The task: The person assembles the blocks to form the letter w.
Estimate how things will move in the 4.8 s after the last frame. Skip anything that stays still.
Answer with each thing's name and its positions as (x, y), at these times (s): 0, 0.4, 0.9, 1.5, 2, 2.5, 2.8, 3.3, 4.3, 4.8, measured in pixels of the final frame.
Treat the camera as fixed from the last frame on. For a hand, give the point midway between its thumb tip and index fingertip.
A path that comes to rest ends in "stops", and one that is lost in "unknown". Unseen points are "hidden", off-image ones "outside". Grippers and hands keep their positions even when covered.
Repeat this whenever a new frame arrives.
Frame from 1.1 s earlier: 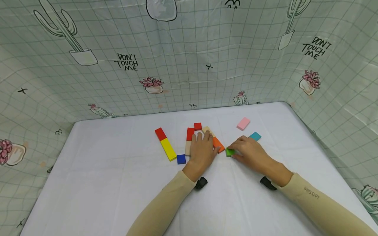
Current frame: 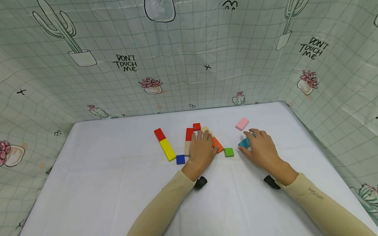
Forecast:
long teal block: (246, 142) (246, 141) (246, 142) (240, 141) stops
left hand: (215, 141) (219, 141) (220, 142) (221, 143) (221, 143) (221, 143) (222, 142) (233, 146) (233, 149) (233, 150)
right hand: (243, 140) (248, 140) (247, 141) (241, 141) (239, 141) (239, 141) (241, 136) (246, 128) (243, 122) (246, 124)

